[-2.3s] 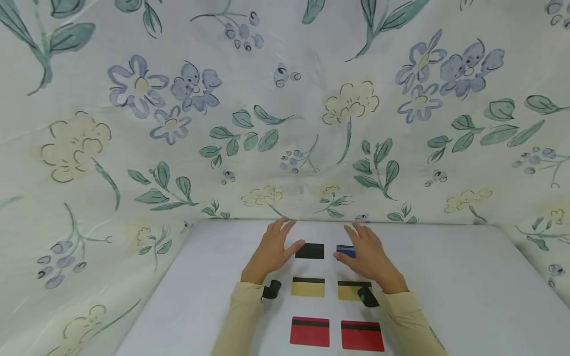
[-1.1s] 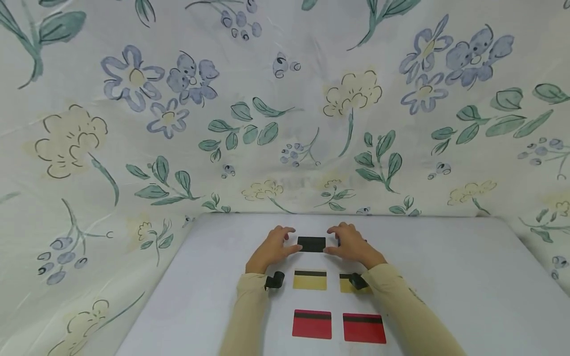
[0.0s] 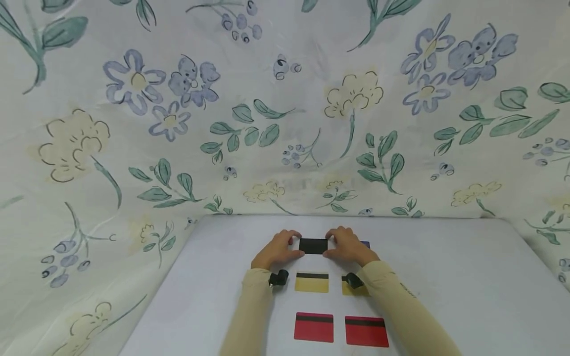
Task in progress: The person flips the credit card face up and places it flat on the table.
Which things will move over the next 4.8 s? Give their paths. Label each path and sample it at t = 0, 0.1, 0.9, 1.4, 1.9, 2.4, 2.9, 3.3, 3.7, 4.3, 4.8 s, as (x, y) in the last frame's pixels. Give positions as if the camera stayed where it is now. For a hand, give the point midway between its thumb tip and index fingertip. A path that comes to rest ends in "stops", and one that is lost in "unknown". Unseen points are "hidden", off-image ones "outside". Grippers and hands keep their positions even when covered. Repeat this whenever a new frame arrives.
left hand: (288, 244) (287, 244) (287, 245) (286, 246) (286, 247) (287, 247) (293, 244) (299, 245) (304, 245) stops

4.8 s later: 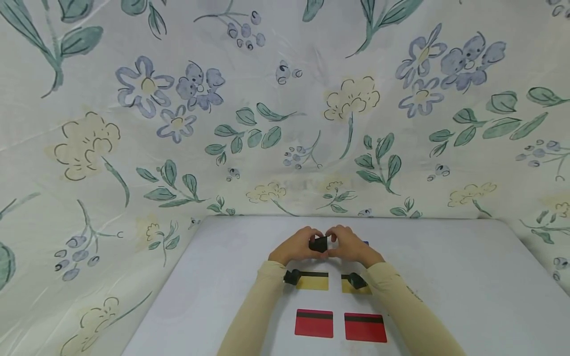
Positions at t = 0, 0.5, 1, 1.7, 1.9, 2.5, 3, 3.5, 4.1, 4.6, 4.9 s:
left hand: (308, 245) (310, 244) (308, 241) (310, 240) (310, 239) (310, 239) (309, 239) (306, 237) (300, 236) (295, 237) (293, 238)

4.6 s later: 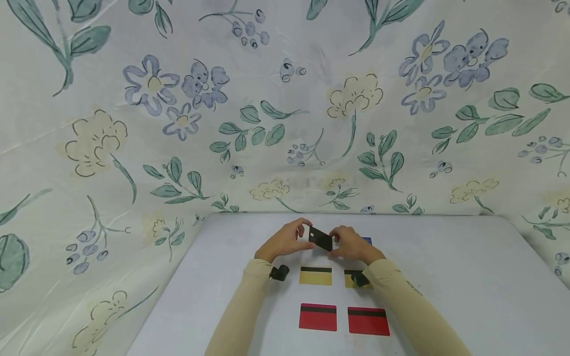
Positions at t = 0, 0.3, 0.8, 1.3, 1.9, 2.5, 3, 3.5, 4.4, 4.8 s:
left hand: (299, 234) (296, 235) (294, 238) (293, 241) (292, 244) stops

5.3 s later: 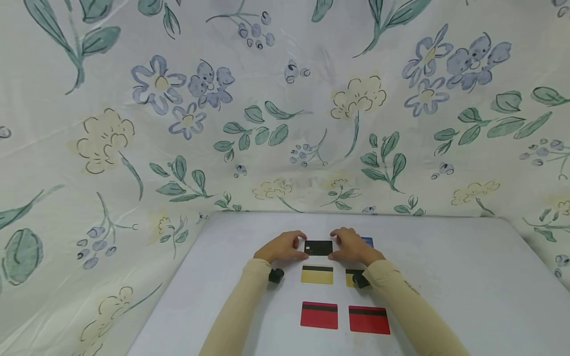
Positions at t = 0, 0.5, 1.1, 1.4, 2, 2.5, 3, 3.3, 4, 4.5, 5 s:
left hand: (293, 247) (295, 239) (308, 238) (316, 241) (326, 242) (329, 243) stops
right hand: (314, 245) (329, 232) (347, 235) (351, 237) (355, 243) stops

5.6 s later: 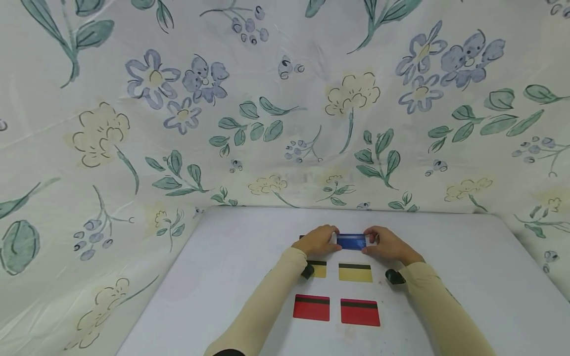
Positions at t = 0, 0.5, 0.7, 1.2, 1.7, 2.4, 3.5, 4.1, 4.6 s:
left hand: (325, 240) (328, 240) (330, 239) (335, 239) (338, 239) (340, 239) stops
right hand: (347, 242) (346, 241) (346, 240) (346, 238) (345, 237) (344, 236) (342, 241) (338, 245) (336, 247)

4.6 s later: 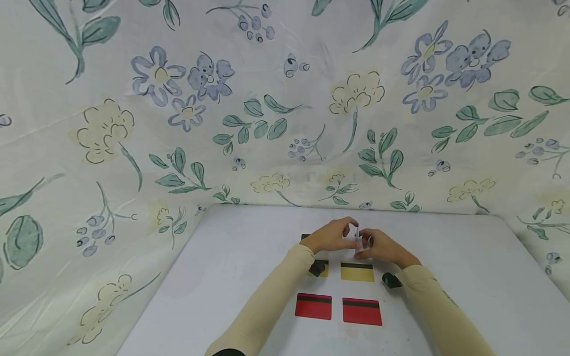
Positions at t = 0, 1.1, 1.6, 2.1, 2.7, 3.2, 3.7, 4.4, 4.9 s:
left hand: (343, 234) (338, 232) (332, 232) (330, 233) (329, 236) (325, 238) stops

